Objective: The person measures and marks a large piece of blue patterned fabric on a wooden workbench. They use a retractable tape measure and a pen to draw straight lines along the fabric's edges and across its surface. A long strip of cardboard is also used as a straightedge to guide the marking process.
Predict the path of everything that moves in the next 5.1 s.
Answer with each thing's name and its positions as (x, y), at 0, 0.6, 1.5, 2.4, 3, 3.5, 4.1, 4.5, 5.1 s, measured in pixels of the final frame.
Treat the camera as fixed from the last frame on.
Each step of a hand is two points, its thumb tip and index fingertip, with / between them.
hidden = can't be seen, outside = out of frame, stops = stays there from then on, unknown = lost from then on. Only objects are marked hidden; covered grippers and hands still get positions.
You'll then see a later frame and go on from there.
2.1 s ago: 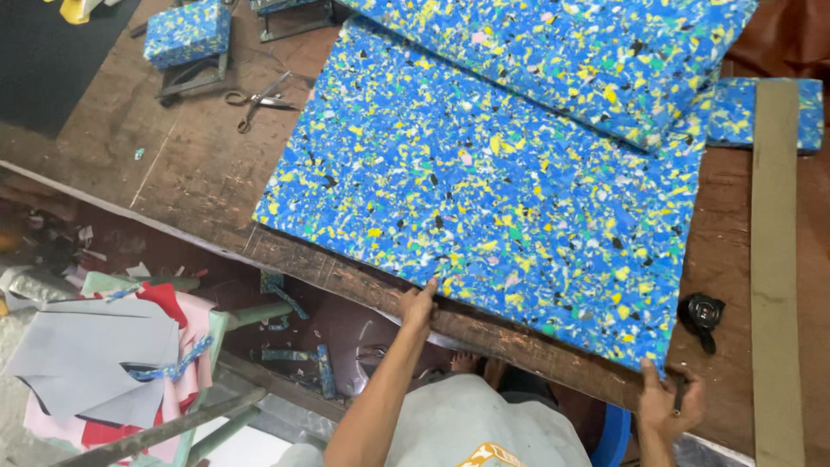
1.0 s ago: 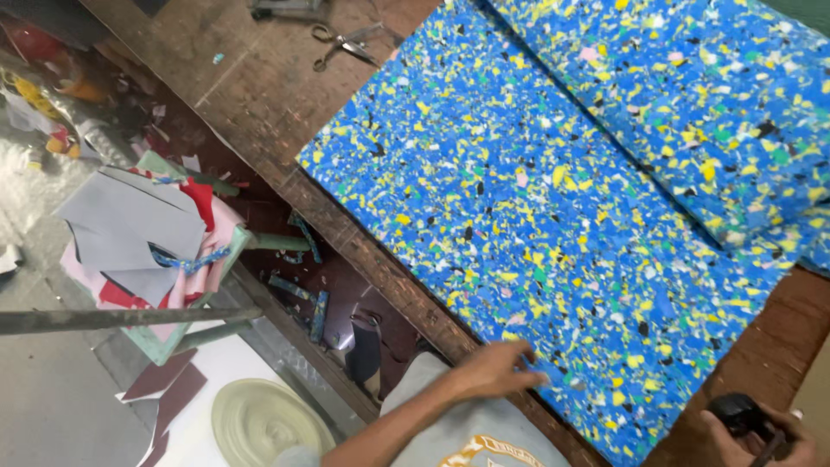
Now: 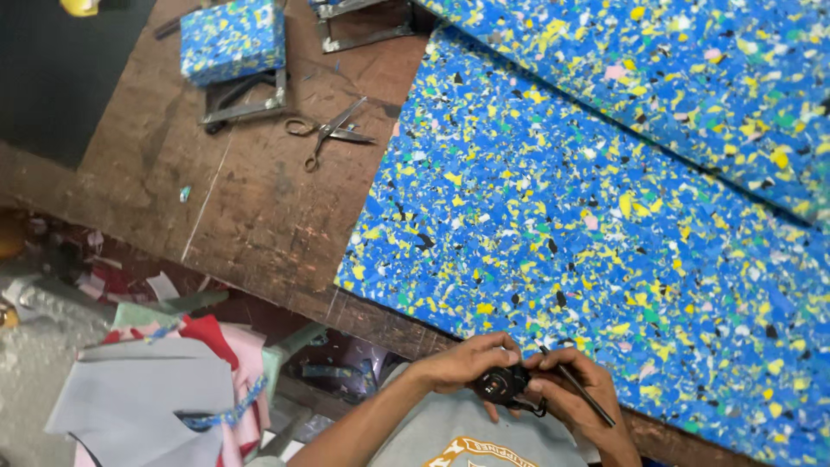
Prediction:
black retractable tape measure: (501, 383) (480, 354) (293, 267) (307, 269) stops
black pen: (580, 389) (543, 363) (445, 344) (432, 343) (424, 331) (420, 335) (421, 334) (411, 333) (407, 331)
left hand: (513, 355)/(520, 362) (497, 379)/(498, 327) (301, 273)/(305, 271) (311, 268)/(318, 265) (311, 274)/(311, 269) stops
right hand: (540, 384)/(545, 368) (501, 358)/(509, 341) (429, 325)/(434, 321) (417, 323)/(422, 319) (411, 310)/(418, 308) (406, 314)/(411, 311) (406, 313)/(412, 308) (398, 313)/(402, 309) (395, 311)/(399, 307)

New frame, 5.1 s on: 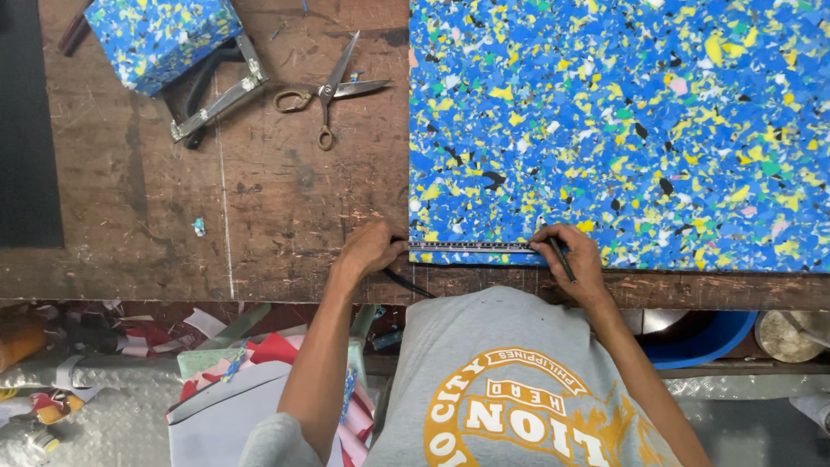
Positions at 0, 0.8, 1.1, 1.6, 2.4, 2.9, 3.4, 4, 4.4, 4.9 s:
black retractable tape measure: (396, 244) (393, 246) (396, 248) (397, 251) (392, 249) (392, 250) (388, 251) (384, 251) (430, 245) (525, 240)
black pen: (560, 258) (581, 258) (574, 263) (580, 264) (574, 262) (569, 266) (566, 266) (559, 267) (672, 302) (697, 323)
left hand: (405, 247)/(408, 238) (403, 246)/(408, 242) (405, 250)/(406, 246) (407, 250)/(412, 243) (402, 250)/(409, 242) (402, 252)/(407, 247) (399, 255)/(400, 247) (394, 257)/(398, 250) (448, 249)/(445, 245) (527, 241)/(529, 237)
right hand: (534, 243)/(537, 238) (551, 250)/(553, 246) (549, 255)/(552, 252) (550, 257)/(552, 253) (547, 256)/(548, 253) (543, 258)/(545, 253) (541, 260)/(543, 256) (536, 261)/(538, 259) (637, 278)/(638, 276) (673, 301)/(675, 299)

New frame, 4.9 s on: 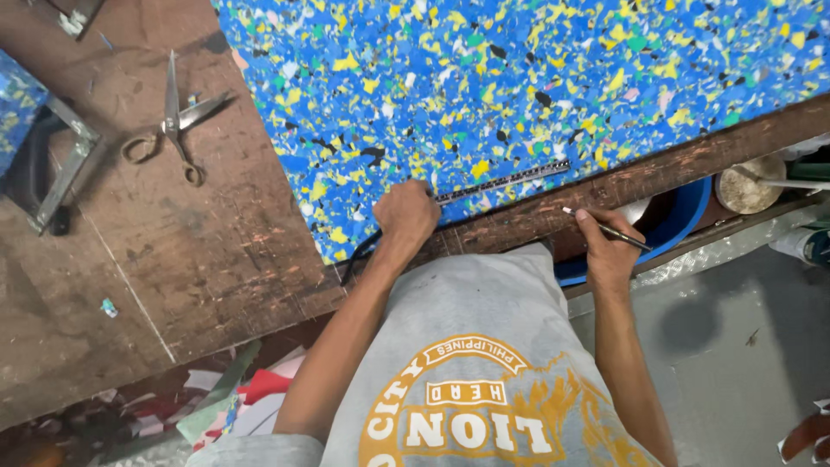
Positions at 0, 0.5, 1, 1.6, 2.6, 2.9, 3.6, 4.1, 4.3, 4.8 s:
black pen: (610, 231) (614, 183) (632, 165) (620, 166) (615, 163) (614, 163) (618, 167) (616, 160) (626, 154) (620, 163)
right hand: (582, 217)/(585, 213) (588, 169)/(591, 162) (597, 155)/(602, 153) (589, 165)/(594, 161) (582, 163)/(586, 158) (581, 163)/(585, 157) (583, 167)/(590, 166) (584, 164)/(589, 162) (592, 157)/(595, 157) (584, 166)/(589, 164)

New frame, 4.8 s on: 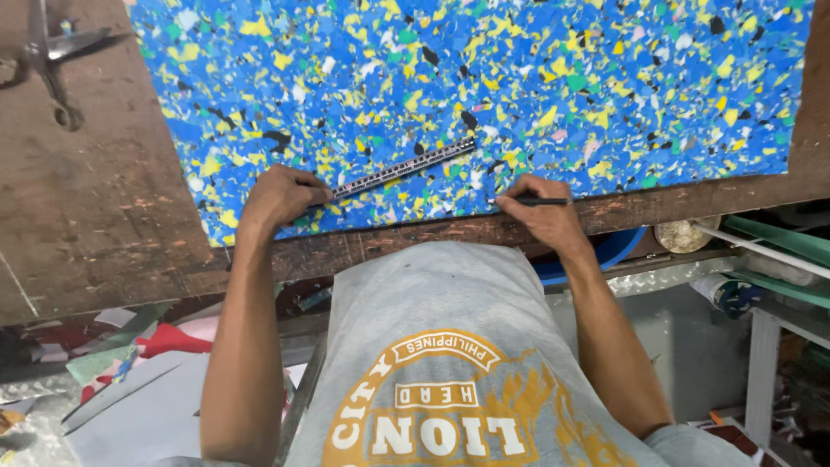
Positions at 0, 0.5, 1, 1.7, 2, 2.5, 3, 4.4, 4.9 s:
black retractable tape measure: (307, 195) (311, 192) (310, 193) (309, 203) (306, 204) (306, 204) (302, 204) (455, 199) (466, 201)
black pen: (534, 201) (533, 199) (529, 197) (527, 163) (518, 162) (512, 172) (521, 136) (700, 232) (697, 201)
left hand: (324, 195)/(320, 189) (329, 194)/(327, 187) (329, 195)/(326, 189) (326, 197)/(326, 192) (325, 196)/(325, 191) (324, 195)/(324, 188) (321, 196)/(320, 191) (461, 196)/(462, 191) (472, 199)/(469, 195)
right hand: (498, 195)/(505, 194) (500, 192)/(505, 192) (499, 192)/(505, 191) (494, 171)/(500, 171) (486, 176)/(490, 174) (487, 188)/(494, 187) (484, 160)/(489, 158) (664, 202)/(668, 207) (667, 186)/(668, 186)

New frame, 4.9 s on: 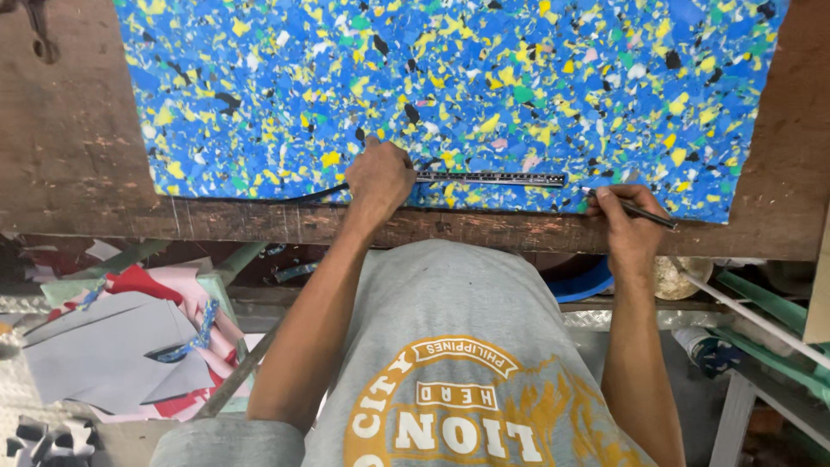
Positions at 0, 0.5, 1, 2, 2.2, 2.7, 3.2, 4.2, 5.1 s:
black retractable tape measure: (402, 173) (404, 172) (401, 169) (401, 172) (400, 172) (397, 173) (395, 164) (575, 159) (576, 169)
black pen: (633, 209) (604, 190) (626, 203) (608, 202) (606, 202) (603, 209) (604, 207) (711, 269) (767, 217)
left hand: (407, 172)/(407, 168) (410, 176)/(408, 167) (413, 173)/(406, 161) (408, 175)/(404, 163) (408, 175)/(404, 163) (408, 175)/(404, 163) (409, 173)/(405, 166) (583, 151)/(570, 145) (584, 160)/(570, 155)
right hand: (604, 189)/(608, 190) (573, 174)/(583, 162) (591, 185)/(599, 182) (572, 191)/(580, 187) (571, 190)/(579, 186) (569, 195)/(577, 195) (571, 200)/(579, 201) (692, 242)/(687, 239) (743, 186)/(773, 185)

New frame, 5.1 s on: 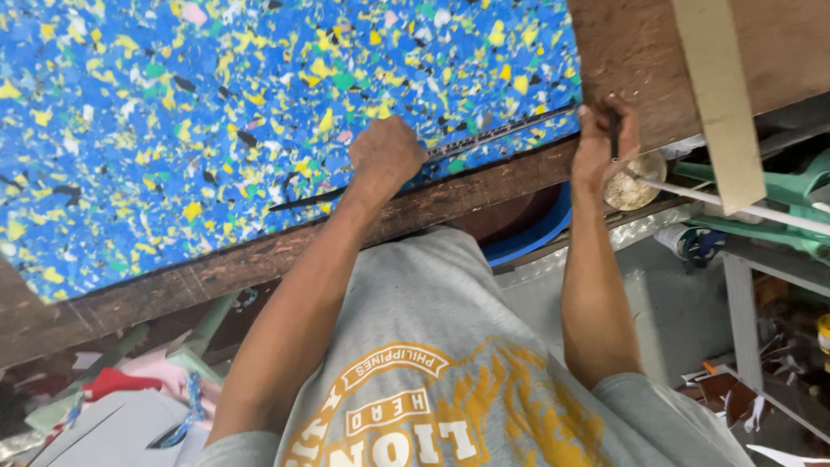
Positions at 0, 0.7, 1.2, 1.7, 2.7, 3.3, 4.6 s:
black retractable tape measure: (410, 157) (410, 161) (387, 167) (373, 170) (364, 169) (365, 168) (402, 167)
black pen: (613, 134) (606, 137) (606, 135) (481, 185) (452, 164) (458, 155) (584, 114)
left hand: (411, 146)/(400, 145) (405, 146)/(400, 146) (412, 152)/(398, 146) (401, 145)/(398, 143) (395, 145)/(380, 149) (395, 144)/(378, 145) (397, 154)/(391, 152)
right hand: (582, 111)/(606, 100) (579, 112)/(597, 102) (576, 110)/(594, 102) (443, 175)/(451, 169) (418, 172)/(425, 169) (418, 161)/(424, 159) (550, 112)/(557, 112)

